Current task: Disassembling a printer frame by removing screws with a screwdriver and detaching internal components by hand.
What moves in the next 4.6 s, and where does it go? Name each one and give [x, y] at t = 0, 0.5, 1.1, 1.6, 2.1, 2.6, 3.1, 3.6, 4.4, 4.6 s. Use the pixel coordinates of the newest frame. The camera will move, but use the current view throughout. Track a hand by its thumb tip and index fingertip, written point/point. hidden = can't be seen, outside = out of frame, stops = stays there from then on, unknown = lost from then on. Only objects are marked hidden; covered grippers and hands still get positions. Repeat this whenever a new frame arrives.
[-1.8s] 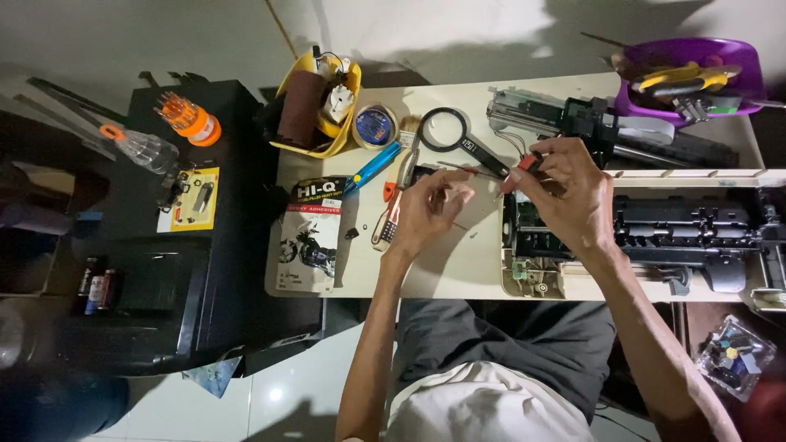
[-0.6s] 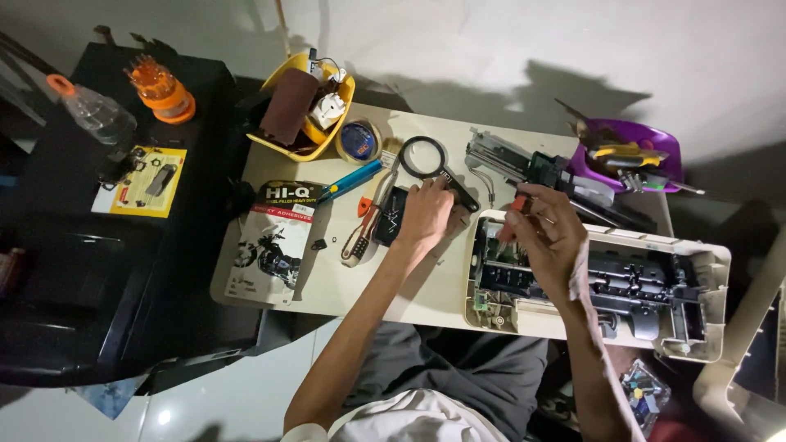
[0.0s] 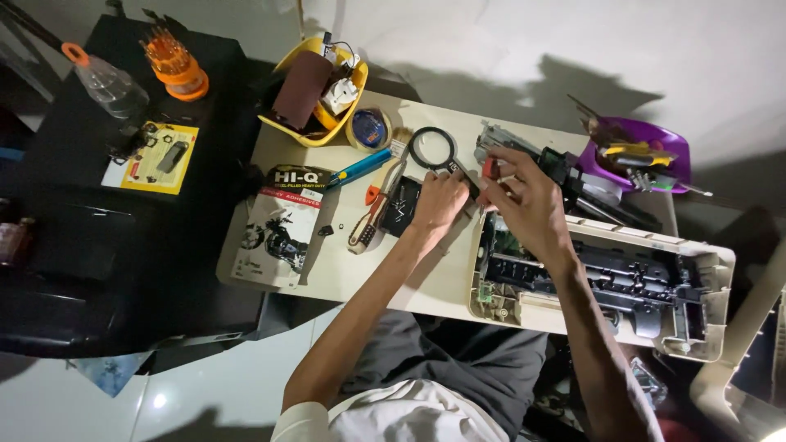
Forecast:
small red-handled screwdriver: [488, 179] [458, 191] [448, 216] [448, 216] [448, 216] [448, 216] [448, 216] [448, 216] hidden hidden
screwdriver with stars-and-stripes handle: [371, 217] [371, 217] [371, 217] [371, 217] [371, 217] [375, 223] [371, 217] [368, 214] [385, 224] [388, 227]
small black tray of screws: [400, 206] [400, 206] [400, 206] [400, 206] [400, 206] [404, 209] [405, 211] [406, 210] [410, 228] [410, 228]
left hand: [459, 191]/[462, 191] [426, 214]/[423, 208] [418, 296]/[415, 295] [412, 292]/[413, 288] [388, 269]/[389, 259] [372, 258]/[361, 235] [353, 248]/[342, 228] [348, 239]/[343, 227] [368, 275]/[376, 252] [372, 277]/[384, 257]
right hand: [484, 180]/[490, 150] [450, 196]/[457, 166] [443, 198]/[444, 197] [441, 189]/[446, 188] [430, 225]/[420, 217] [424, 226]/[428, 222] [428, 235]/[433, 235] [404, 243]/[413, 235] [408, 215]/[408, 206] [409, 209]/[406, 199]

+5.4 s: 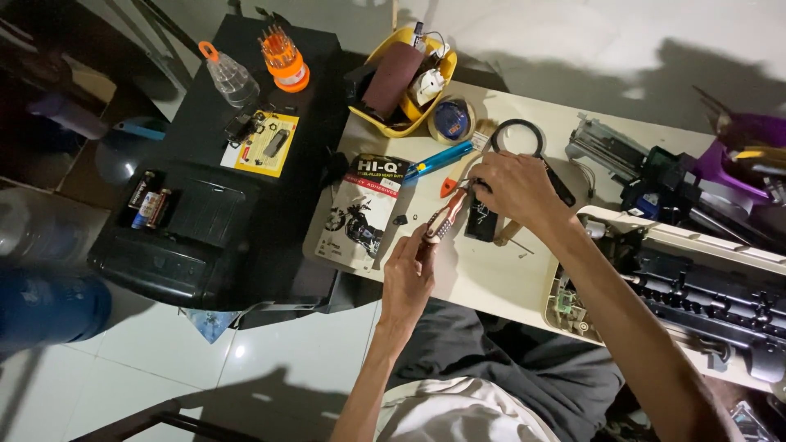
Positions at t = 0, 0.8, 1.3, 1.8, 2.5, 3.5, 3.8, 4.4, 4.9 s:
thin metal screwdriver with orange collar: hidden hidden hidden hidden [532, 207] [576, 234] [581, 245] [598, 241] [692, 253]
left hand: [434, 246]/[428, 226] [429, 239]/[420, 220] [434, 246]/[430, 227] [437, 247]/[432, 227] [470, 246]/[472, 225] [532, 241]/[533, 252] [544, 240]/[543, 253] [558, 239]/[555, 240] [604, 244]/[610, 232]
right hand: [476, 183]/[475, 179] [473, 176]/[481, 183] [479, 176]/[473, 177] [470, 166]/[477, 165] [509, 221]/[511, 215] [565, 241]/[555, 236] [586, 255]/[559, 226] [603, 255]/[601, 235] [699, 258]/[713, 247]

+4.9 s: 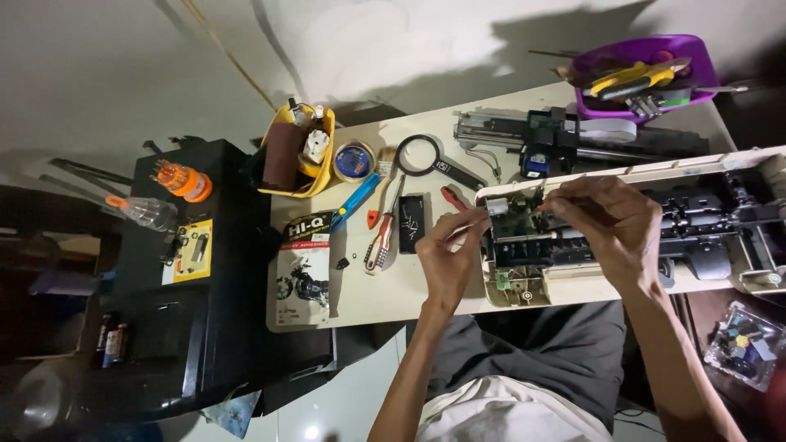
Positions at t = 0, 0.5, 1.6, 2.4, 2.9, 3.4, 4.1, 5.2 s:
thin metal screwdriver with orange collar: [545, 206] [554, 200] [542, 204] [538, 194] [542, 181] [530, 192] [518, 199] [516, 213]
left hand: [486, 224]/[485, 213] [523, 226]/[517, 210] [524, 221]/[519, 215] [525, 215]/[518, 207] [460, 215]/[467, 206] [457, 229]/[463, 216] [458, 229]/[463, 218] [482, 238]/[468, 203]
right hand: [552, 209]/[559, 195] [561, 195]/[566, 187] [545, 198]/[552, 191] [541, 185]/[546, 179] [543, 187]/[549, 180] [525, 200]/[527, 196] [516, 201]/[516, 196] [502, 215]/[512, 210]

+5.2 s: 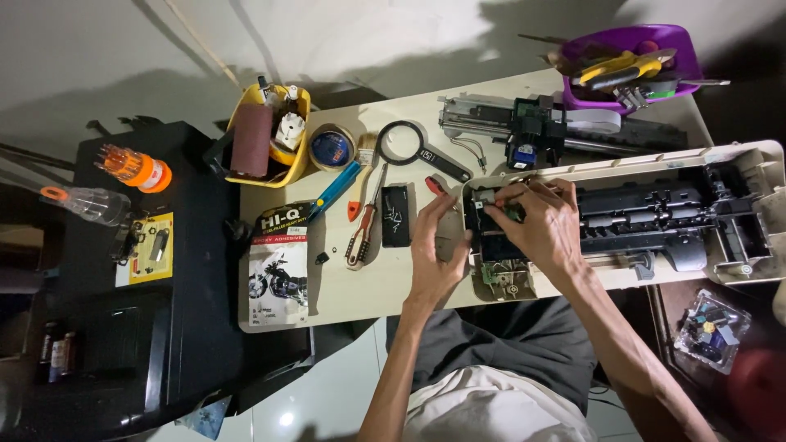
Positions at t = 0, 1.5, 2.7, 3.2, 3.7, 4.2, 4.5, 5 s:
thin metal screwdriver with orange collar: [504, 206] [504, 199] [533, 275] [524, 270] [522, 271] [523, 270] [529, 277] [556, 287]
left hand: [471, 233]/[456, 196] [475, 207]/[491, 190] [468, 211]/[483, 196] [469, 212]/[483, 196] [470, 213]/[483, 197] [470, 211]/[483, 196] [468, 212]/[484, 194] [506, 275]/[508, 247]
right hand: [490, 208]/[500, 202] [499, 199]/[503, 204] [522, 275]/[527, 267] [512, 270]/[518, 267] [511, 269]/[517, 270] [513, 271]/[518, 269] [523, 281]/[530, 277] [553, 295]/[565, 291]

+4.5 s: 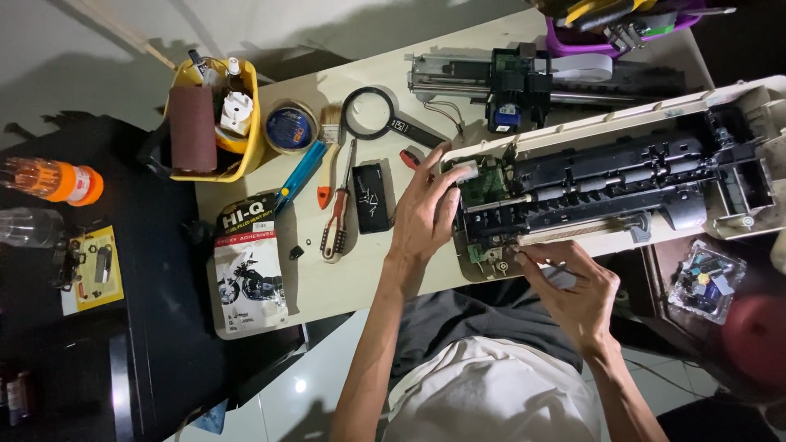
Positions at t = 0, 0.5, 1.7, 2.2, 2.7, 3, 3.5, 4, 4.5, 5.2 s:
thin metal screwdriver with orange collar: [526, 255] [555, 265] [491, 319] [502, 331] [568, 315] [571, 304] [538, 319] [555, 289] [573, 256] [566, 257]
left hand: [454, 191]/[470, 167] [501, 258]/[501, 228] [452, 306]/[452, 303] [496, 334]/[498, 332] [505, 308]/[491, 321] [477, 313]/[502, 274] [523, 319]/[529, 321] [504, 294]/[509, 303] [504, 269]/[512, 266] [507, 262]/[513, 264]
right hand: [519, 260]/[527, 256] [553, 273]/[566, 268] [514, 324]/[482, 324] [500, 345]/[498, 326] [557, 314]/[562, 304] [560, 308]/[565, 297] [536, 332]/[535, 313] [580, 273]/[550, 280] [572, 256]/[581, 243] [563, 261]/[573, 247]

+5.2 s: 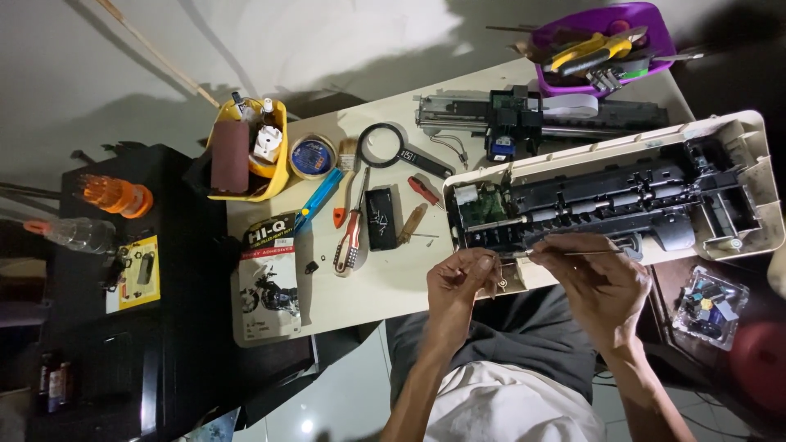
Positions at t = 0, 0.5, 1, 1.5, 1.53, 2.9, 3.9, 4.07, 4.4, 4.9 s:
thin metal screwdriver with orange collar: [540, 253] [532, 249] [559, 259] [590, 276] [591, 276] [524, 202] [531, 193] [535, 191] [525, 183] [506, 177]
left hand: [490, 259]/[496, 263] [483, 254]/[489, 254] [489, 256]/[496, 259] [524, 258]/[535, 259] [523, 259]/[534, 259] [490, 215]/[493, 211] [491, 213]/[493, 206] [493, 209]/[496, 209] [488, 203]/[492, 196] [476, 200]/[477, 189]
right hand: [538, 257]/[546, 244] [538, 257]/[536, 245] [581, 269]/[580, 252] [595, 281]/[601, 272] [593, 282]/[600, 272] [543, 185]/[542, 185] [505, 201]/[506, 195] [504, 201]/[507, 191] [518, 177]/[516, 169] [522, 162]/[528, 152]

